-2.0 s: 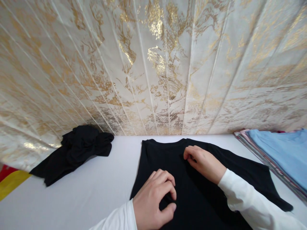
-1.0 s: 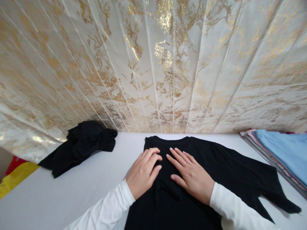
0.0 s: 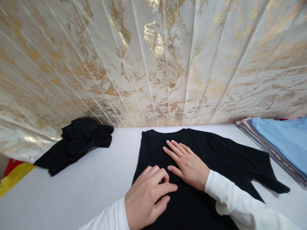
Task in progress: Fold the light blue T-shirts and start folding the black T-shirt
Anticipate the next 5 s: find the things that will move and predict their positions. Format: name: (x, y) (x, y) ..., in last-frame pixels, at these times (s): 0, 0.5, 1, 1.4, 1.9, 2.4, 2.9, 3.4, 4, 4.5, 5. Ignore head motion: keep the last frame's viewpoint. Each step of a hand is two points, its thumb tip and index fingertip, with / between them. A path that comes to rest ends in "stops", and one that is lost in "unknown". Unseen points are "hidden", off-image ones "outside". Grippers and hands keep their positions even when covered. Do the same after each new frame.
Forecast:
left hand: (167, 196)/(177, 191) (166, 202)/(171, 206) (164, 195)/(165, 205) (171, 213)/(173, 220) (168, 226)/(171, 223) (172, 218)/(170, 229) outside outside outside outside (47, 184)/(54, 180)

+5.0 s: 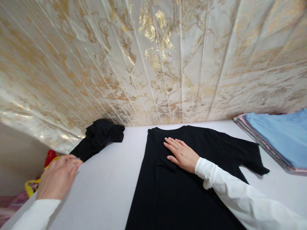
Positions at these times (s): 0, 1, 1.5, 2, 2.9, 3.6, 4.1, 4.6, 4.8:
left hand: (85, 160)/(88, 160) (147, 131)/(148, 130) (150, 130)/(151, 131) (156, 138)/(155, 139) (154, 134)/(154, 136) (143, 126)/(144, 130) (159, 140)/(159, 138) (146, 127)/(150, 127) (158, 139)/(159, 137)
right hand: (168, 156)/(164, 143) (174, 145)/(170, 137) unknown

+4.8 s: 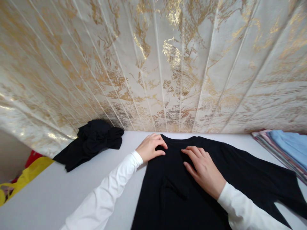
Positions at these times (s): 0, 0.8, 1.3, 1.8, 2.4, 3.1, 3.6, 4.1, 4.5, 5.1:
left hand: (165, 152)/(166, 149) (164, 151)/(165, 150) (150, 131)/(147, 137) (156, 139)/(157, 139) (154, 137)/(157, 137) (177, 166)/(176, 149) (188, 171)/(188, 153) (182, 194)/(181, 182) (176, 194)/(178, 192) (168, 162)/(169, 148)
right hand: (186, 161)/(182, 152) (188, 157)/(189, 158) (188, 157)/(189, 156) (189, 154)/(189, 149) (192, 153)/(190, 148) (258, 150)/(250, 149) (201, 149)/(193, 142) (188, 148)/(191, 150) (187, 151)/(190, 153) (187, 158)/(182, 155)

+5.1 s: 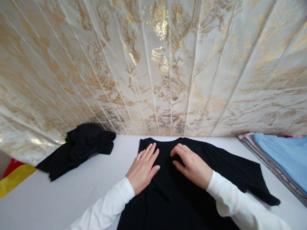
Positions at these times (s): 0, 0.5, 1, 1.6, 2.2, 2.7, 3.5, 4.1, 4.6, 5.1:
left hand: (158, 167)/(160, 152) (150, 188)/(155, 191) (153, 210)/(172, 204) (152, 177)/(154, 158) (161, 170)/(162, 174) (157, 166)/(158, 168) (158, 181)/(156, 182) (155, 198)/(170, 196) (161, 186)/(168, 185) (155, 162)/(152, 147)
right hand: (177, 162)/(172, 159) (176, 168)/(164, 165) (179, 164)/(164, 158) (169, 172)/(161, 156) (171, 168)/(165, 152) (170, 167)/(165, 152) (175, 157)/(177, 156) (177, 152)/(176, 153) (178, 154)/(175, 151) (180, 154)/(175, 152)

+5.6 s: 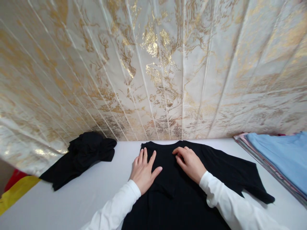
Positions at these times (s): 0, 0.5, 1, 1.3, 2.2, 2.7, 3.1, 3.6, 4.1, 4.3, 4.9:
blue jacket with red flag patch: hidden (52, 196) (52, 196) (65, 182) (52, 179) (47, 178) stops
left hand: (160, 167)/(155, 151) (161, 164)/(152, 150) (159, 160)/(154, 150) (142, 147)/(141, 144) unknown
right hand: (178, 156)/(174, 155) (177, 155)/(174, 155) (177, 155)/(175, 154) (177, 155)/(175, 155) (178, 155)/(175, 154) (181, 154)/(178, 152) (172, 167)/(164, 157) (168, 171)/(162, 157) (165, 172)/(157, 160) (166, 170)/(158, 156) (161, 186)/(159, 158)

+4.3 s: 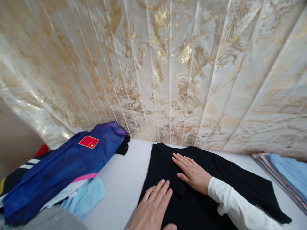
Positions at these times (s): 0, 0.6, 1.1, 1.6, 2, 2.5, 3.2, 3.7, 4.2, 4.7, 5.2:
left hand: (177, 228)/(175, 192) (159, 162)/(164, 160) (162, 160)/(164, 162) (158, 151)/(159, 153) (116, 141)/(114, 131) (164, 191)/(168, 190) (164, 208)/(167, 216) (149, 181)/(152, 178) (154, 194)/(166, 192) (161, 191)/(168, 174) (168, 159)/(164, 148)
right hand: (177, 173)/(170, 159) (171, 187)/(171, 161) (170, 190)/(166, 168) (170, 190)/(166, 168) (179, 177)/(174, 161) (185, 167)/(180, 156) (184, 167)/(180, 156) (184, 165)/(181, 156) (184, 163)/(189, 162) (188, 159)/(188, 157) (188, 162)/(185, 156)

